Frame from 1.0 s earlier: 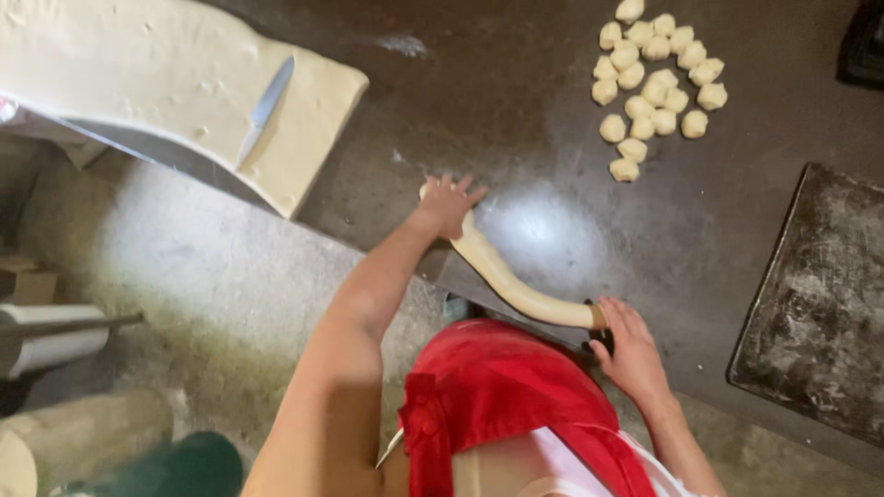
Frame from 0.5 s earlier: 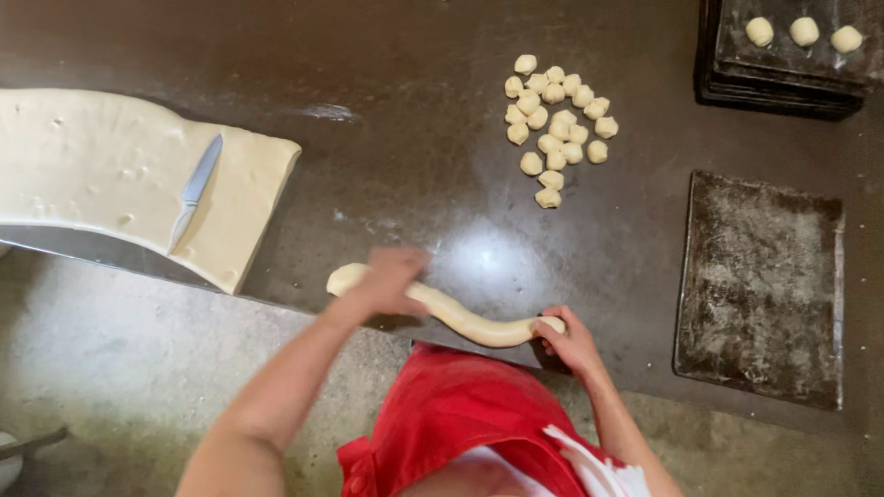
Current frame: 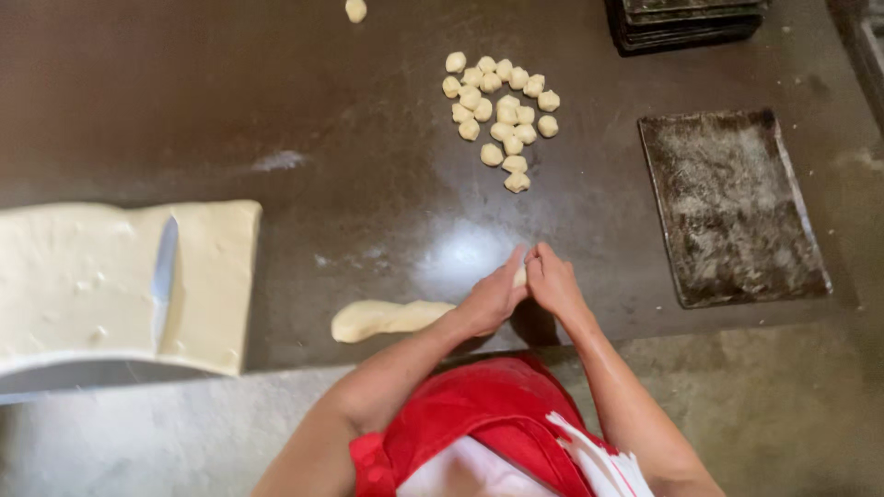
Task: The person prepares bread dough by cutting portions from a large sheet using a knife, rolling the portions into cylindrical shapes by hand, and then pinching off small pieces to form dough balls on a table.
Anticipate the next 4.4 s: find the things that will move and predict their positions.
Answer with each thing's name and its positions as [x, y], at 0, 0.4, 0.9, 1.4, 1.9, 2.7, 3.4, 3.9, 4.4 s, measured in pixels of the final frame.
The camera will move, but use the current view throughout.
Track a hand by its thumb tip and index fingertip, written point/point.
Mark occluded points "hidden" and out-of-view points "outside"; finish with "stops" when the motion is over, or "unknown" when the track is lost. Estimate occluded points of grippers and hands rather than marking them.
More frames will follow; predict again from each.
long dough rope: [431, 316] [420, 313] [421, 311] [428, 316] [428, 313] [422, 303] [399, 306] [401, 299] [417, 296]
small dough ball: hidden [534, 287] [516, 252] [393, 78] stops
small dough ball: hidden hidden hidden hidden [528, 286] [462, 146] stops
small dough ball: hidden hidden hidden hidden hidden hidden [512, 251] [483, 151] [483, 151]
left hand: [529, 291]/[520, 252] [506, 293]/[513, 279] [514, 303]/[521, 273] [522, 294]/[522, 257] [523, 300]/[524, 296] [493, 278]/[496, 258] [490, 293]/[495, 269] [484, 274]/[483, 248] [496, 275]/[492, 269]
right hand: [532, 258]/[531, 257] [516, 264]/[524, 277] [522, 273]/[528, 262] [526, 260]/[530, 263] [527, 284]/[530, 284] [495, 253]/[504, 260] [505, 266]/[516, 259] [487, 245]/[490, 252] [488, 248]/[497, 250]

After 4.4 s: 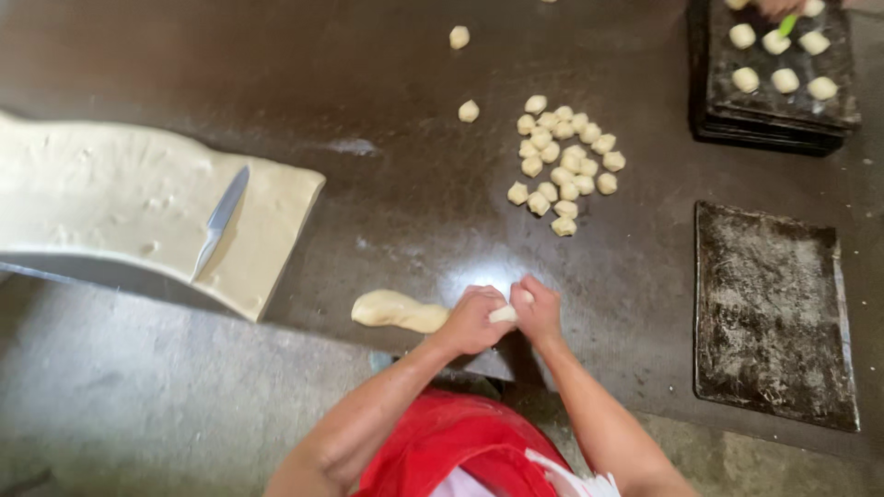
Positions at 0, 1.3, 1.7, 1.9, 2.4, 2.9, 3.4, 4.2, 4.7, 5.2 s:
long dough rope: [431, 318] [407, 312] [399, 313] [406, 316] [397, 314] [396, 305] [410, 312] [408, 310] [391, 297] [408, 302]
small dough ball: [525, 294] [488, 106] stops
small dough ball: hidden [512, 310] [497, 136] [508, 115] stops
small dough ball: hidden hidden hidden hidden [501, 318] [522, 174] [501, 138] stops
small dough ball: hidden hidden hidden hidden hidden hidden [482, 304] [524, 133] stops
small dough ball: hidden hidden hidden hidden hidden hidden hidden hidden [478, 309] [520, 219]
left hand: [513, 323]/[510, 315] [485, 326]/[486, 322] [472, 319]/[470, 264] [477, 313]/[474, 274] [461, 321]/[467, 315] [449, 326]/[464, 284] [470, 311]/[474, 298] [488, 322]/[494, 282] [462, 315]/[469, 307] [474, 315]/[484, 280]
right hand: [510, 295]/[518, 300] [496, 304]/[504, 301] [476, 277]/[479, 269] [481, 281]/[482, 281] [477, 296]/[481, 304] [463, 291]/[474, 288] [470, 286]/[479, 293] [486, 286]/[491, 285] [474, 290]/[480, 303] [500, 261]/[511, 256]

